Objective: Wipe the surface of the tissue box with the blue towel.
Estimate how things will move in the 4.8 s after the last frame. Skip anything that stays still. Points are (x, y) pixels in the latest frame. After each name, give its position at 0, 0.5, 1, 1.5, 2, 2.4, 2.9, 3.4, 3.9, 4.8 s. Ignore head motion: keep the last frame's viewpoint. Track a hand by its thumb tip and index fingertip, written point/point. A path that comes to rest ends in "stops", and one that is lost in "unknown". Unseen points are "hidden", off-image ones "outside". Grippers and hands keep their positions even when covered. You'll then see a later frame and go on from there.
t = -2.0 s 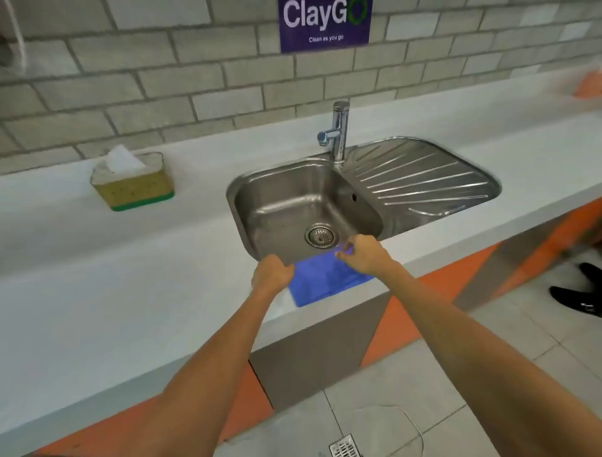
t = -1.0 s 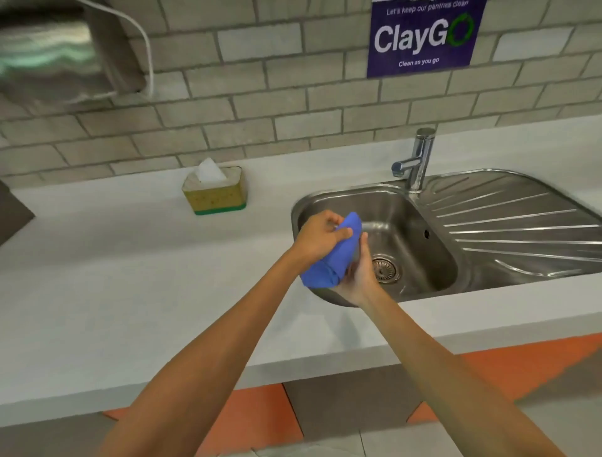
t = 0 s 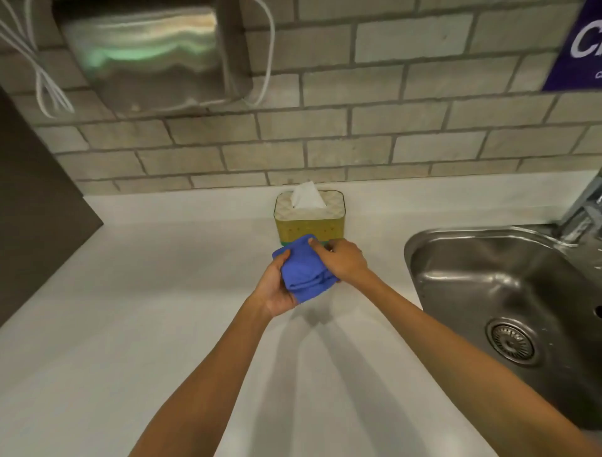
blue towel: (306, 269) (263, 228) (267, 218) (261, 247) (260, 247) (259, 244) (281, 244) (280, 255) (279, 257) (298, 251)
yellow and green tissue box: (310, 217) (310, 217) (310, 223) (314, 266) (314, 264) (315, 264) (319, 262) (319, 263) (319, 264) (318, 258)
left hand: (295, 253)/(317, 260) (259, 215)/(263, 219) (274, 217)/(270, 219) (266, 240)/(267, 245) (264, 243)/(263, 244) (263, 241)/(264, 240) (285, 245)/(277, 237) (282, 257)/(266, 235) (297, 263)/(291, 242) (320, 255)/(314, 236)
right hand: (311, 237)/(323, 262) (345, 210)/(353, 210) (337, 223)/(340, 221) (348, 252)/(359, 246) (349, 246)/(348, 246) (351, 239)/(347, 250) (344, 240)/(335, 251) (342, 240)/(335, 250) (343, 242)/(339, 250) (347, 234)/(337, 248)

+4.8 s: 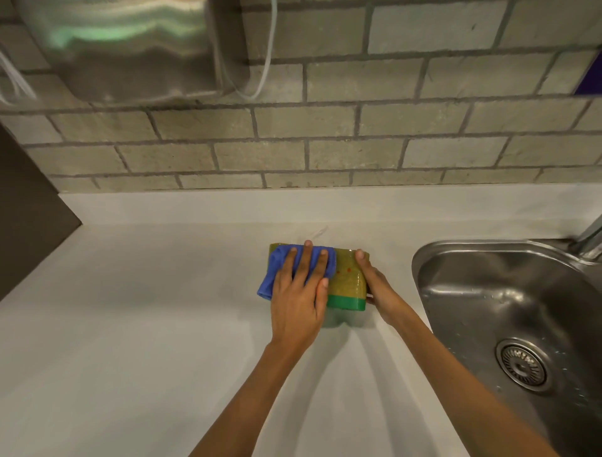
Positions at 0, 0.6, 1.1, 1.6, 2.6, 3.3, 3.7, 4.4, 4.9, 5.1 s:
blue towel: (297, 269) (300, 269) (279, 261) (311, 264) (344, 287) (342, 290) (293, 269) (271, 290) (264, 307) (260, 302)
yellow and green tissue box: (320, 277) (323, 275) (314, 275) (315, 275) (318, 278) (317, 275) (318, 269) (314, 279) (306, 284) (305, 281)
left hand: (323, 277)/(316, 252) (316, 262)/(308, 252) (303, 260)/(290, 239) (335, 263)/(325, 246) (364, 299)/(363, 274) (366, 306)/(364, 274) (304, 270)/(288, 253) (292, 278)/(275, 281) (285, 294)/(265, 294) (278, 292)/(264, 290)
right hand: (354, 251)/(341, 263) (350, 251)/(337, 264) (343, 256)/(342, 262) (347, 255)/(341, 266) (358, 256)/(346, 274) (352, 259)/(343, 273) (324, 259)/(346, 258) (309, 315)/(341, 284) (274, 358)/(303, 311) (305, 347)/(315, 315)

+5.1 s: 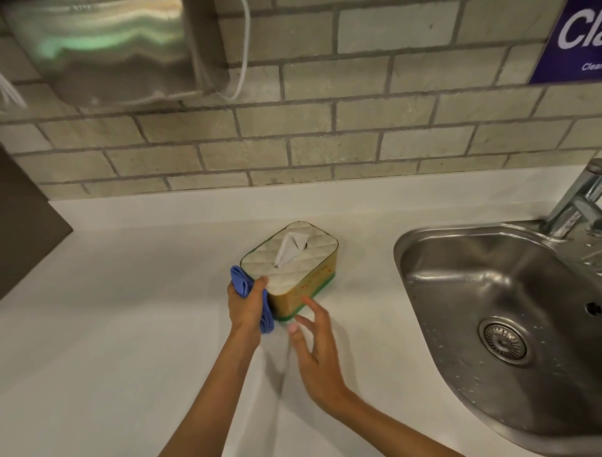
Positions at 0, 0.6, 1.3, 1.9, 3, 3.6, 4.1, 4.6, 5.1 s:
blue towel: (248, 290) (242, 292) (243, 290) (245, 252) (279, 278) (253, 264) (259, 255) (284, 265) (280, 268)
yellow and green tissue box: (291, 269) (296, 266) (300, 280) (303, 280) (298, 275) (293, 271) (292, 266) (285, 261) (290, 255)
left hand: (265, 279)/(252, 279) (241, 271)/(243, 273) (254, 256)/(253, 273) (249, 247)/(250, 251) (299, 285)/(294, 263) (270, 264)/(261, 247) (278, 255)/(270, 237) (307, 268)/(299, 249) (299, 269)/(285, 248)
right hand: (289, 323)/(298, 295) (347, 258)/(359, 249) (341, 256)/(350, 246) (335, 241)/(331, 249) (325, 247)/(317, 263) (320, 244)/(315, 262) (316, 243)/(316, 263) (311, 240)/(311, 262) (305, 242)/(311, 255)

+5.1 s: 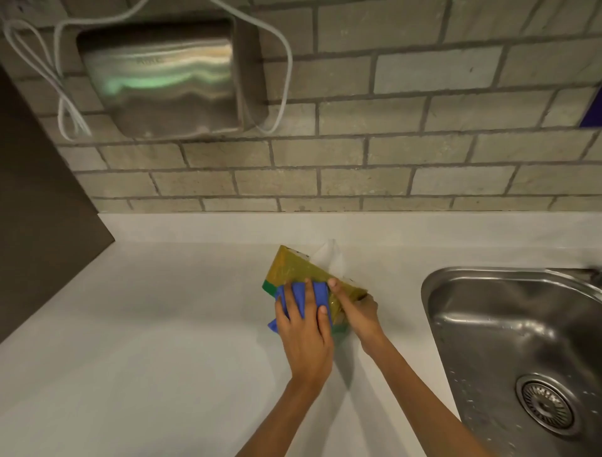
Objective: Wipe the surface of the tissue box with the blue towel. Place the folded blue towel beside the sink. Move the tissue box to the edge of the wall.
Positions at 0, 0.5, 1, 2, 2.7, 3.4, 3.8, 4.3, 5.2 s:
blue towel: (302, 301) (285, 302) (272, 308) (343, 415) outside outside outside outside outside
left hand: (321, 304)/(308, 281) (304, 291)/(277, 288) (288, 299)/(265, 301) (337, 363)/(340, 370) (364, 405)/(416, 426) outside outside outside (300, 318)/(305, 318)
right hand: (329, 277)/(334, 289) (321, 288)/(353, 291) (317, 312)/(339, 311) (343, 415)/(336, 387) (473, 363)/(449, 377) outside outside outside (373, 298)/(386, 284)

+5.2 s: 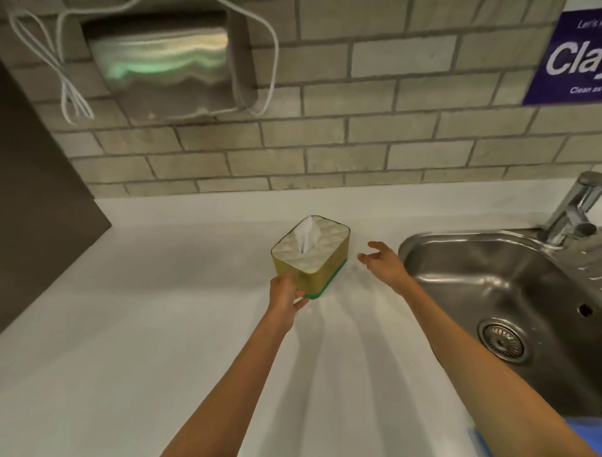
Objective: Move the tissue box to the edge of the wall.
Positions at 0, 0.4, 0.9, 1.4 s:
yellow and green tissue box: (311, 255) (312, 241) (309, 218) (308, 216)
left hand: (295, 272)/(299, 274) (279, 243)/(288, 247) (280, 209)/(277, 215) (281, 206)/(273, 212)
right hand: (356, 253)/(367, 243) (336, 250)/(352, 225) (330, 221)/(341, 217) (327, 218)/(341, 215)

